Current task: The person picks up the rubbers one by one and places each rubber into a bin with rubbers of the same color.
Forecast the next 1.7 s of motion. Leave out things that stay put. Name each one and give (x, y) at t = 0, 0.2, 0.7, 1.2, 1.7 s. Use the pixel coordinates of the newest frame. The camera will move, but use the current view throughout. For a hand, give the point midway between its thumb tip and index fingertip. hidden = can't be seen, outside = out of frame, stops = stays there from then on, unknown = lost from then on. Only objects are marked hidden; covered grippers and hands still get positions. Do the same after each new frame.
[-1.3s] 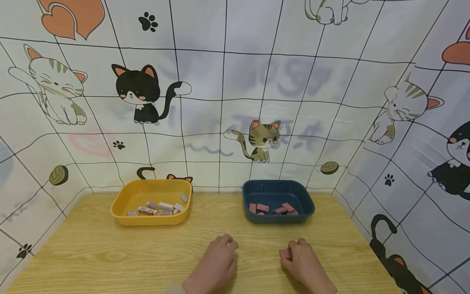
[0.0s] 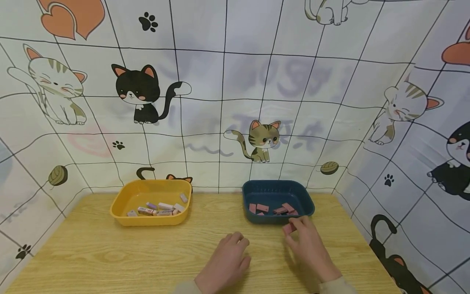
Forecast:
pink rubber: (289, 229) (286, 223) (286, 210) (282, 203) (279, 202)
left hand: (251, 252) (253, 249) (258, 244) (261, 242) (261, 241)
right hand: (291, 227) (289, 219) (289, 210) (286, 204) (282, 204)

